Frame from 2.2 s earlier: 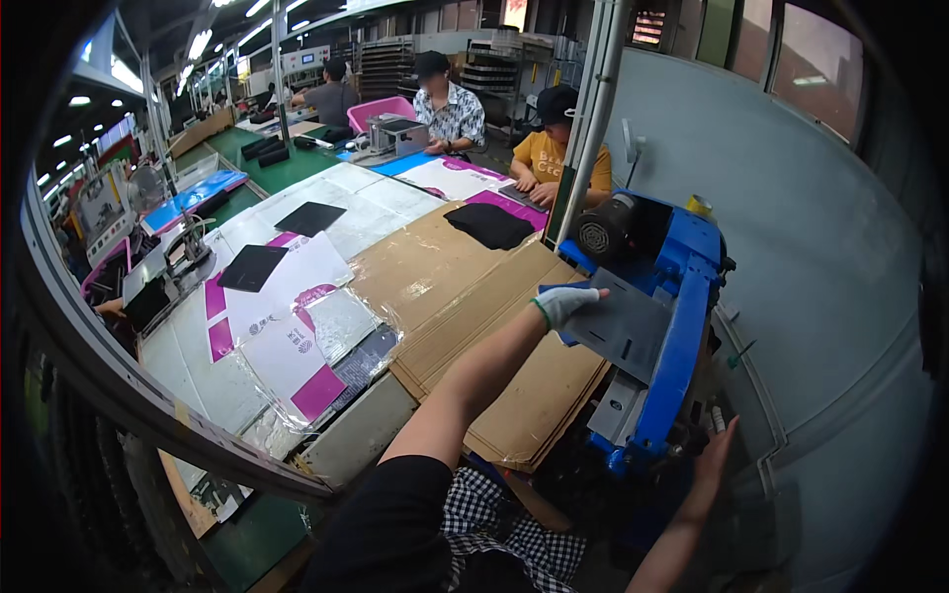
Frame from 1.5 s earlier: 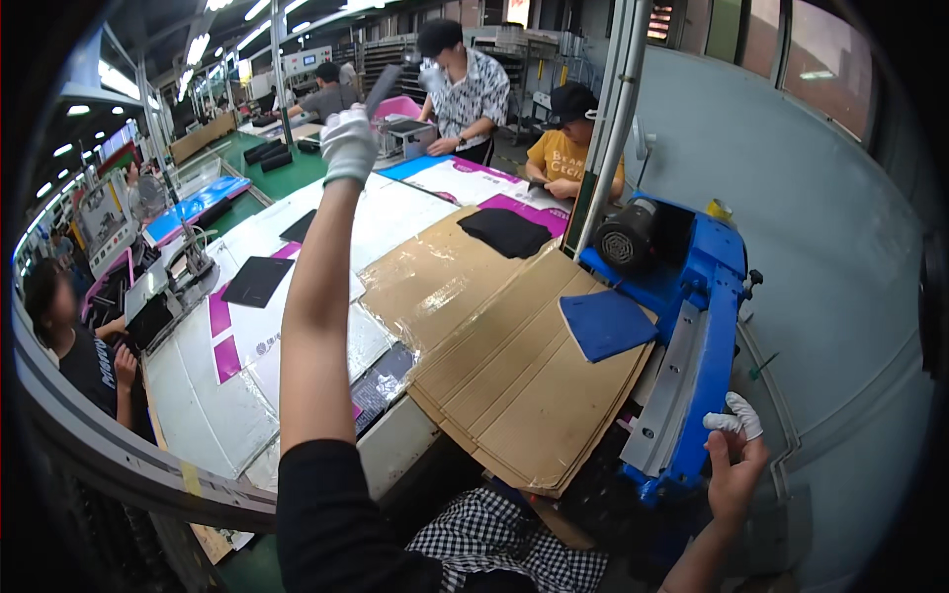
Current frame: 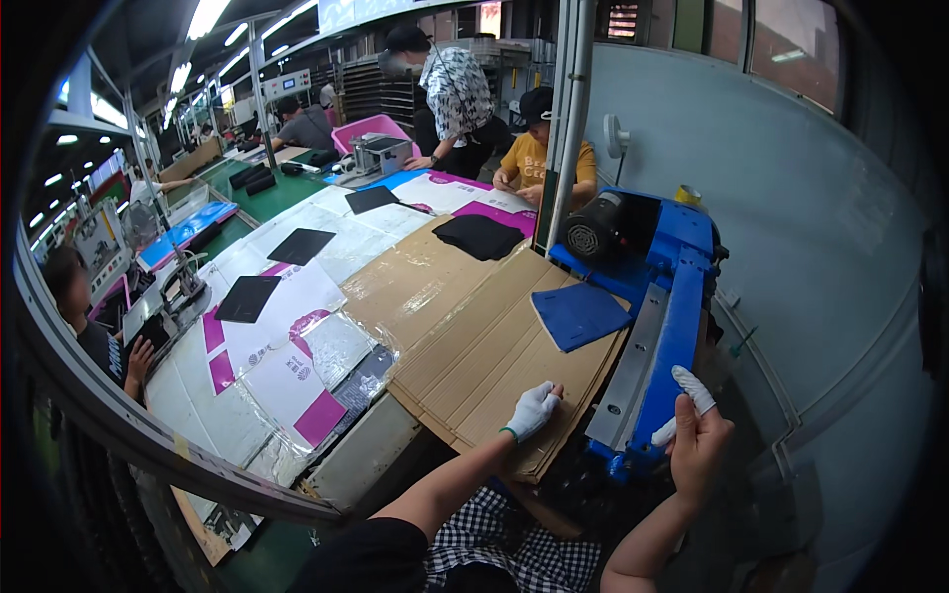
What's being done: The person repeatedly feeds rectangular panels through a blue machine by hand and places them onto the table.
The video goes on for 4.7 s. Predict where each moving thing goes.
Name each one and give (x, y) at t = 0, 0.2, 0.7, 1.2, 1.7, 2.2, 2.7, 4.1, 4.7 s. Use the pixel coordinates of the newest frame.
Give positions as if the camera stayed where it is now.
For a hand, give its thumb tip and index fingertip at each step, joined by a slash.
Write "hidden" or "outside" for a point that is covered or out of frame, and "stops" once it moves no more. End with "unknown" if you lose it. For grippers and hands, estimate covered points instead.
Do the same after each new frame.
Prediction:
dark rectangular panel: hidden hidden (450, 354) (450, 354) (450, 354) (440, 356) (457, 314) (701, 396) (592, 308)
right hand: (678, 397)/(677, 389) (679, 394)/(677, 391) (679, 394)/(677, 394) (680, 395)/(678, 393) (684, 393)/(682, 389) (683, 392)/(682, 382) (751, 375)/(753, 355) (738, 387)/(718, 377) (744, 397)/(731, 386)

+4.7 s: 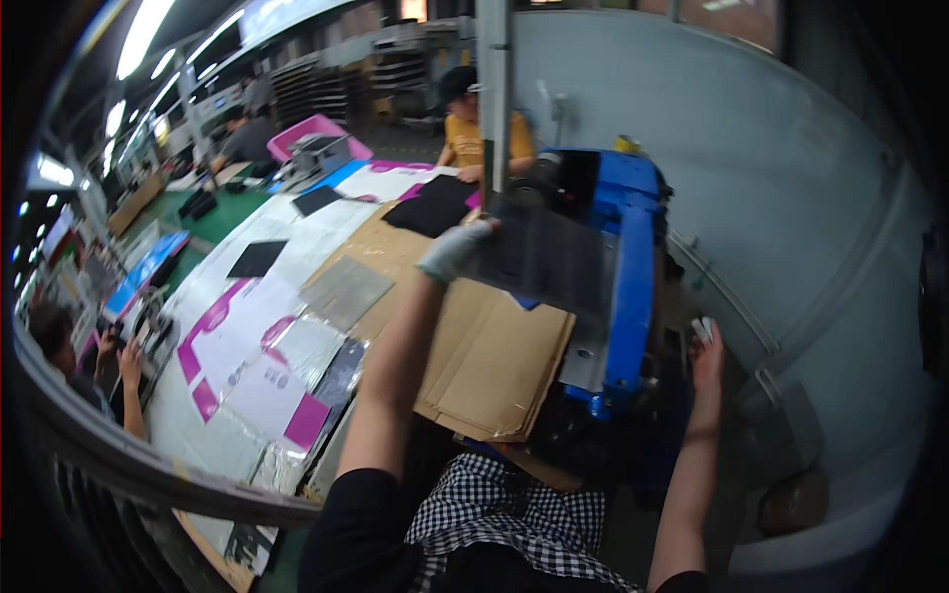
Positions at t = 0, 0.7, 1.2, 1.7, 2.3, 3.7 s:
dark rectangular panel: (540, 259) (745, 290) (681, 325) (568, 293) (213, 212) (203, 359)
left hand: (490, 227)/(500, 236) (673, 215)/(670, 237) (561, 233)/(572, 259) (537, 260)/(544, 274) (238, 228)/(222, 237) (467, 287)/(478, 298)
right hand: (714, 326)/(698, 318) (802, 329)/(788, 310) (723, 332)/(699, 314) (715, 322)/(690, 314) (662, 314)/(665, 286) (653, 327)/(657, 320)

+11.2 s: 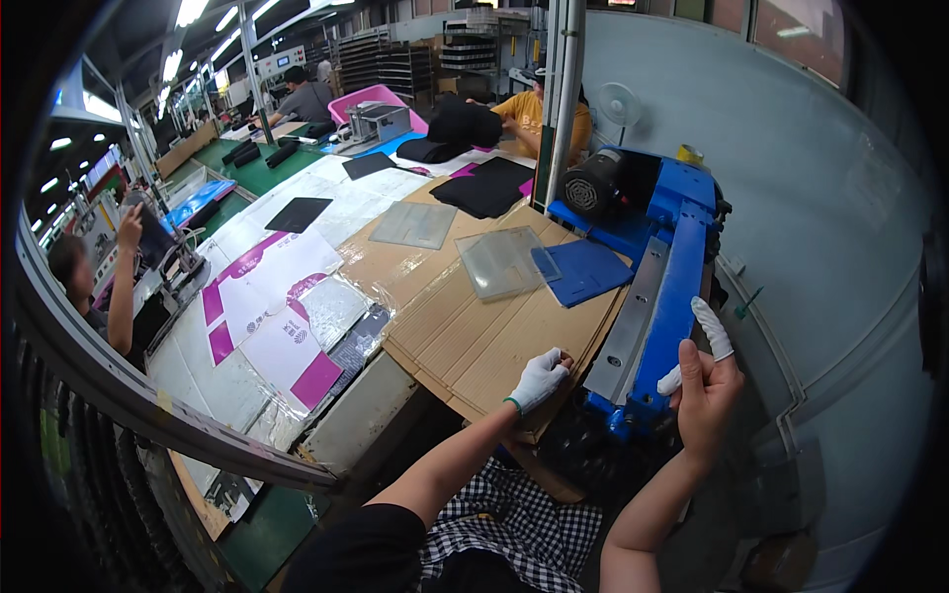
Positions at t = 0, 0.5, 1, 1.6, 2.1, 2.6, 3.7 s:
left hand: (566, 364)/(568, 369) (565, 364)/(568, 369) (565, 363)/(568, 367) (566, 364)/(569, 366) (566, 363)/(568, 365) (566, 364)/(568, 365) (520, 367)/(530, 362)

